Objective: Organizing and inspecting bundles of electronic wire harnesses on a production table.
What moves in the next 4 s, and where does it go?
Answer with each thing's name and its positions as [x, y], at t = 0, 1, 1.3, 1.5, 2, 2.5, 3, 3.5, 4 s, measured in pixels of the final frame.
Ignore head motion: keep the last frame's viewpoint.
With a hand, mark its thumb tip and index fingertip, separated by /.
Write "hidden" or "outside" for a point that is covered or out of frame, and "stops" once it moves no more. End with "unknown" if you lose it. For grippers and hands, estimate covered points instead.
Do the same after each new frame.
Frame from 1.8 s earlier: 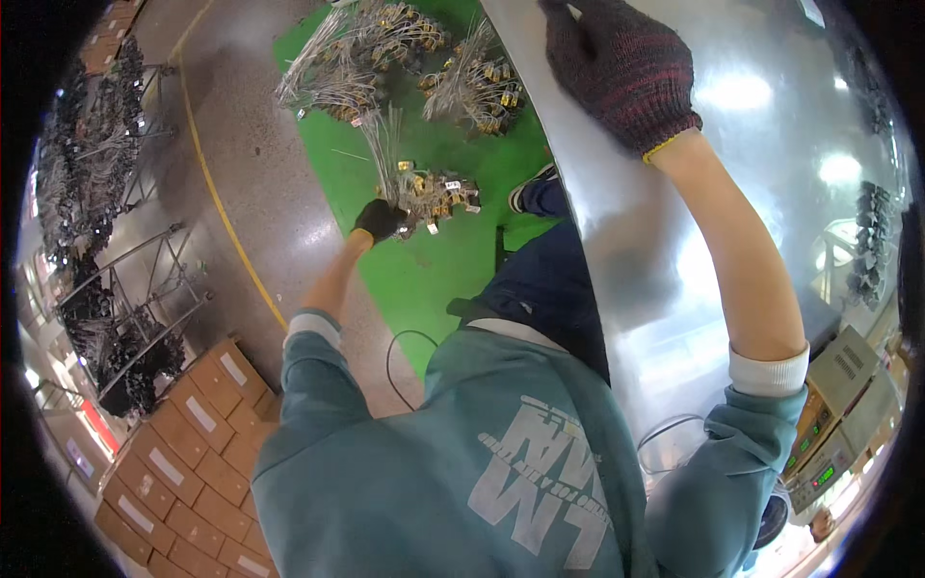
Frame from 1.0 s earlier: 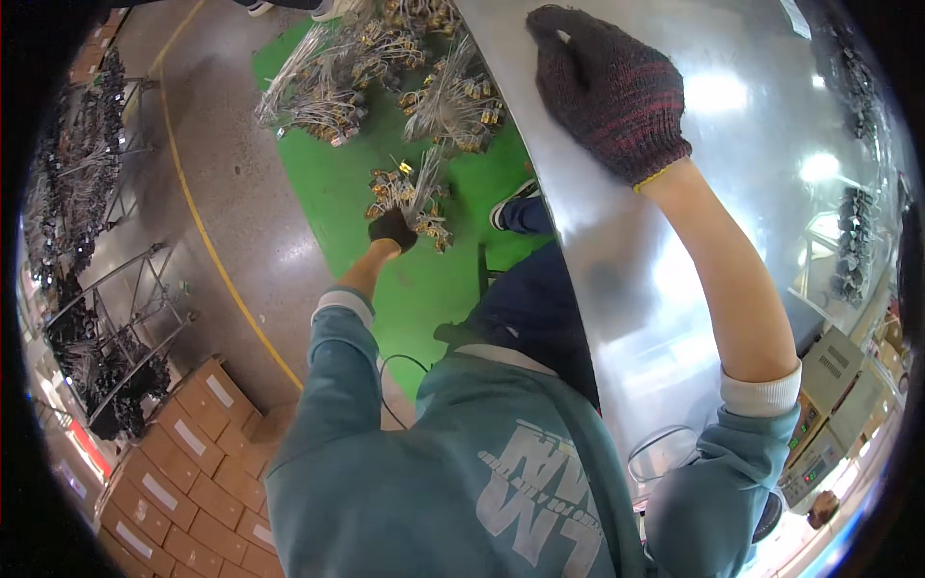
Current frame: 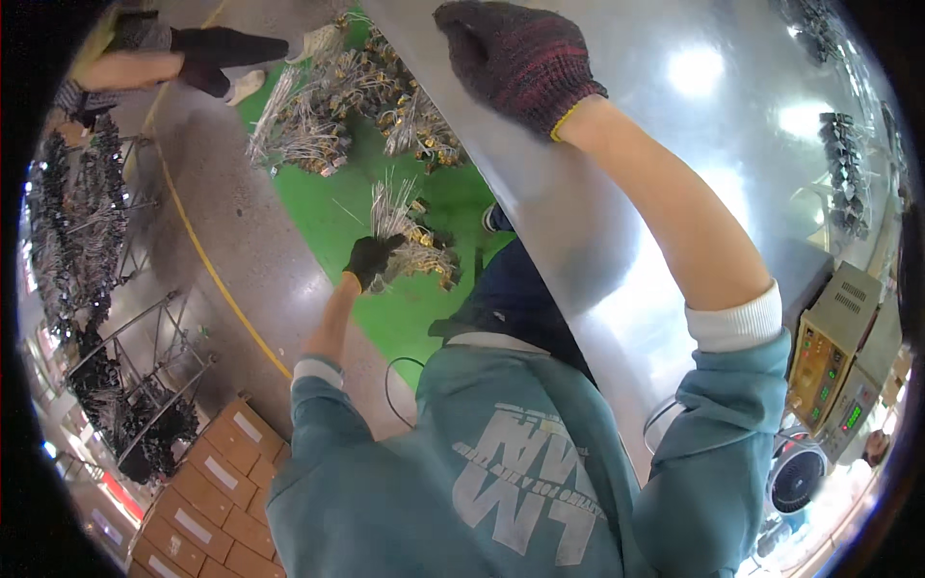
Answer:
bundle of white wire harnesses with metal connectors: [405, 238] outside [838, 395] [851, 365] [857, 367] [852, 369] [827, 368] [820, 407] [806, 400]

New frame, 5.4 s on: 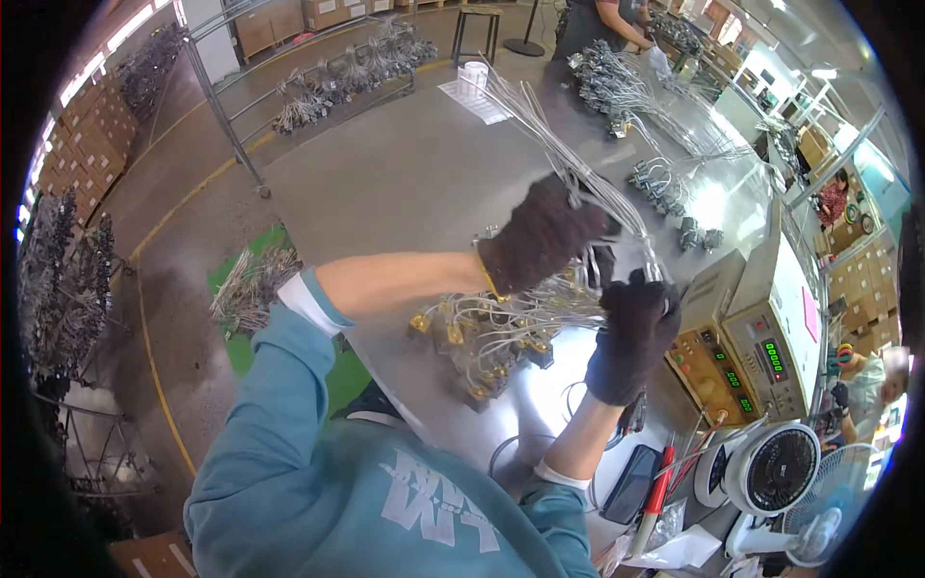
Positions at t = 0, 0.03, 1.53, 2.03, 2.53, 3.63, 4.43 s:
bundle of white wire harnesses with metal connectors: [535, 306] [537, 311] [545, 274] [541, 252] [504, 250] [523, 265] [495, 271]
left hand: [592, 208]/[597, 203] [598, 217]/[600, 209] [576, 150]/[574, 165] [600, 110]/[592, 129] [570, 91]/[584, 111] [567, 156]/[583, 185] [540, 257]/[552, 260]
right hand: [642, 281]/[625, 284] [652, 277]/[632, 279] [520, 287]/[561, 249] [547, 260]/[577, 228] [539, 230]/[591, 191] [514, 249]/[569, 214] [430, 320]/[466, 253]

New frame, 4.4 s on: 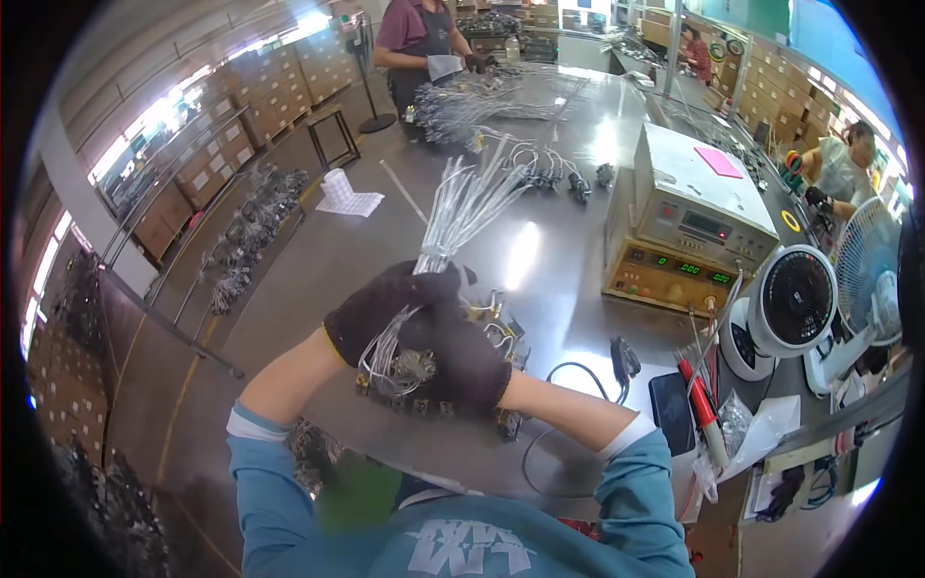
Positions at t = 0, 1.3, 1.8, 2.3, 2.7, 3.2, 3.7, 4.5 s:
bundle of white wire harnesses with metal connectors: [426, 318] [439, 283] [465, 291] [493, 264] [485, 263] [480, 264] [467, 261] [468, 269]
left hand: [443, 285]/[462, 281] [383, 345]/[388, 347] [405, 325]/[413, 321] [420, 252]/[417, 251] [433, 246]/[429, 240] [428, 246]/[420, 239] [430, 240]/[421, 242] [434, 237]/[440, 238]
right hand: [409, 385]/[400, 318] [396, 347]/[391, 332] [417, 360]/[416, 336] [502, 370]/[497, 342] [538, 324]/[556, 278] [524, 330]/[569, 263] [483, 351]/[517, 277] [441, 423]/[428, 398]

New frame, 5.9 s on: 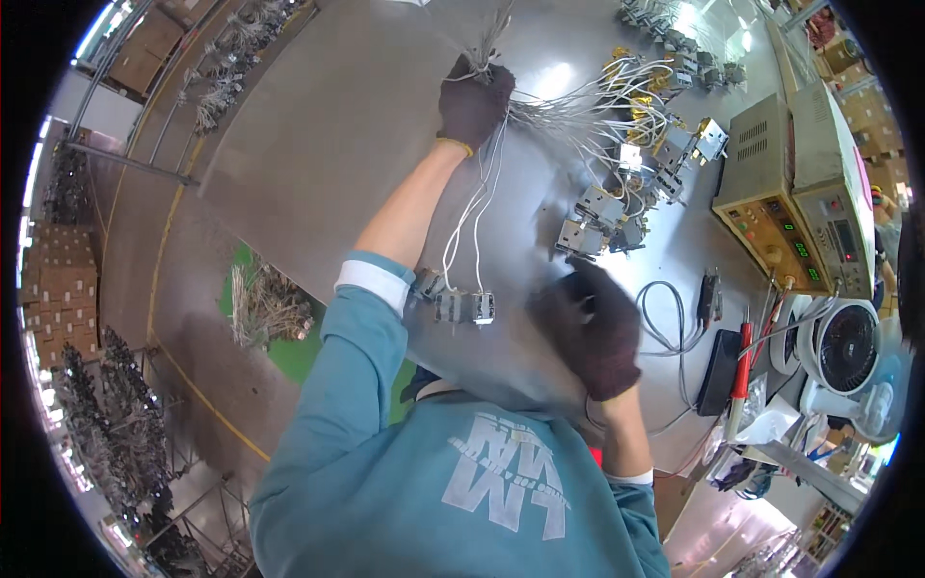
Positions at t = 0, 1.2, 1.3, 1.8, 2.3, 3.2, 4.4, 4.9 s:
bundle of white wire harnesses with metal connectors: [578, 130] [565, 153] [566, 152] [568, 149] [561, 164] [572, 166] [563, 160] [559, 161]
left hand: [511, 73]/[498, 68] [502, 79]/[507, 73] [502, 80]/[505, 72] [503, 85]/[509, 73] [504, 85]/[510, 79] [504, 278]/[522, 226] [531, 314]/[552, 264] [607, 302]/[621, 237]
right hand: [554, 293]/[573, 258] [513, 311]/[547, 267] [521, 296]/[569, 247] [549, 257]/[588, 224] [479, 330]/[478, 302] [543, 293]/[577, 264] [535, 287]/[553, 258] [600, 304]/[638, 263]

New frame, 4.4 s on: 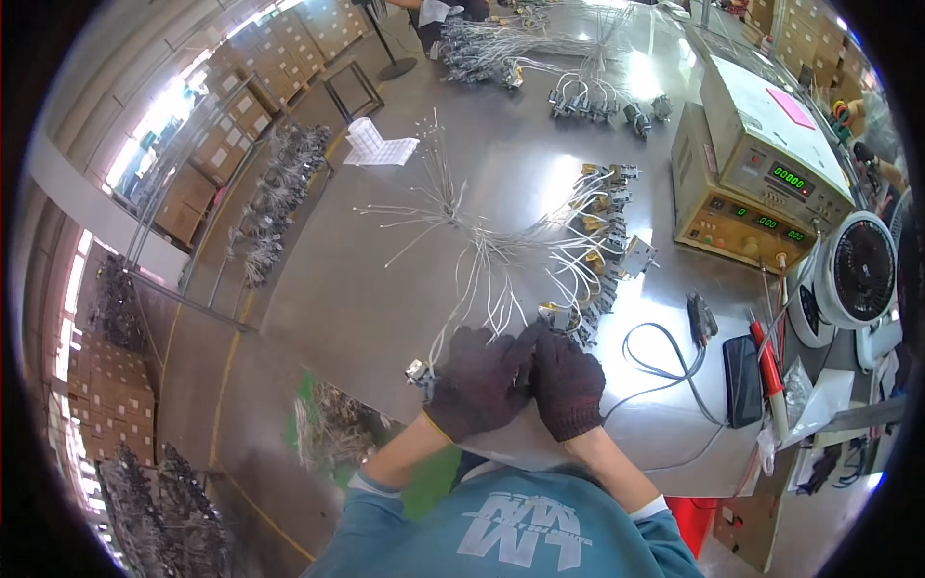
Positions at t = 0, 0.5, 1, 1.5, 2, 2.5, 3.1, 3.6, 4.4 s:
bundle of white wire harnesses with metal connectors: [520, 253] [521, 255] [514, 255] [508, 251] [507, 259] [497, 263] [485, 266] [476, 268] [473, 260]
left hand: [529, 381]/[532, 335] [596, 354]/[583, 294] [556, 339]/[562, 309] [542, 356]/[548, 325] [541, 376]/[536, 345] [600, 337]/[601, 288] [544, 354]/[561, 329] [540, 379]/[540, 348] [556, 354]/[558, 310]
right hand: [536, 363]/[541, 333] [599, 360]/[617, 312] [571, 356]/[597, 300] [579, 353]/[576, 312] [563, 375]/[572, 320] [621, 289]/[602, 265] [570, 331]/[569, 301] [557, 352]/[561, 319] [564, 353]/[562, 328]

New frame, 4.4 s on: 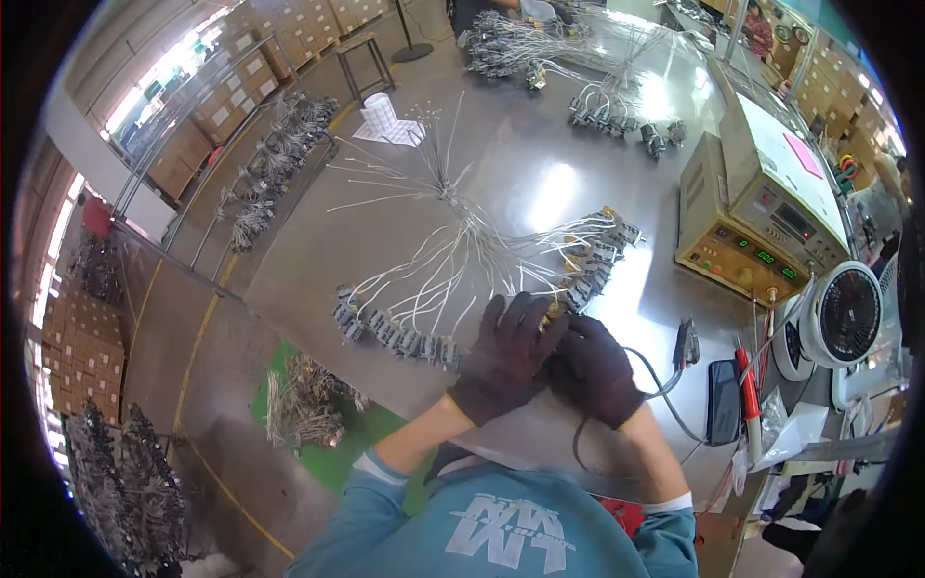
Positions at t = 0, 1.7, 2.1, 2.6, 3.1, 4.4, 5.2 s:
bundle of white wire harnesses with metal connectors: [481, 253] [485, 266] [480, 263] [474, 269] [482, 268] [481, 266] [501, 237]
left hand: [551, 356]/[560, 313] [552, 360]/[524, 342] [549, 367]/[523, 344] [538, 377]/[515, 350] [528, 393]/[509, 355] [520, 393]/[494, 357] [480, 336]/[474, 295]
right hand: [559, 356]/[560, 331] [575, 359]/[572, 341] [563, 316]/[602, 260] [559, 313]/[574, 278] [587, 284]/[597, 262] [612, 296]/[598, 267] [614, 338]/[634, 302]

